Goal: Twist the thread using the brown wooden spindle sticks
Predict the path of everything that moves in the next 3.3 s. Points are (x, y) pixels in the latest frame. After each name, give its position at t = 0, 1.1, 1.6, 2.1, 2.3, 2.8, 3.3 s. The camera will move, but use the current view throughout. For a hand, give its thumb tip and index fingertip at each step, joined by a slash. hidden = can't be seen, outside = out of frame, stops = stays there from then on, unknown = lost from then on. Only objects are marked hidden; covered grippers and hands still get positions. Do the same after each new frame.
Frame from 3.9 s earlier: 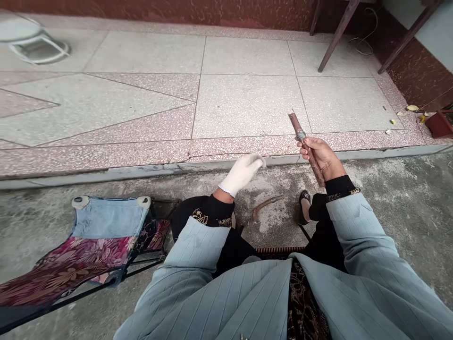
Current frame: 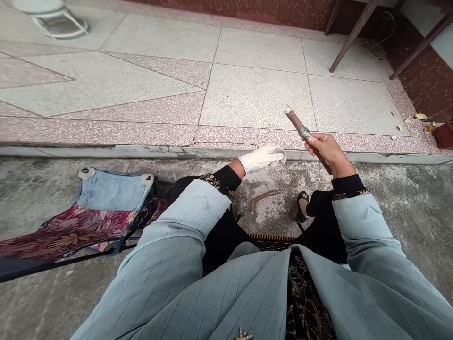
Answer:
brown wooden spindle stick with thread: (309, 139) (304, 154) (308, 140) (292, 180) (296, 169) (305, 141) (300, 176)
left hand: (287, 157)/(285, 164) (289, 164)/(286, 169) (290, 164)/(289, 168) (283, 164)/(284, 167) (283, 162)/(283, 165) (288, 162)/(286, 167) (280, 167)/(279, 169)
right hand: (305, 138)/(307, 146) (302, 159)/(298, 162) (307, 142)/(307, 146) (293, 184)/(296, 186) (297, 174)/(293, 176) (305, 145)/(306, 148) (301, 179)/(305, 181)

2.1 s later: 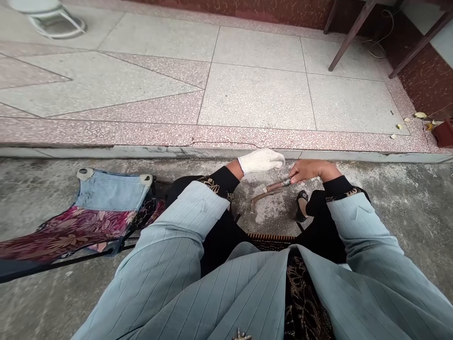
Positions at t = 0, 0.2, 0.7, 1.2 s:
brown wooden spindle stick with thread: (291, 180) (295, 170) (304, 141) (299, 176)
right hand: (291, 185)/(295, 187) (296, 175)/(292, 176) (303, 145)/(304, 148) (300, 179)/(304, 181)

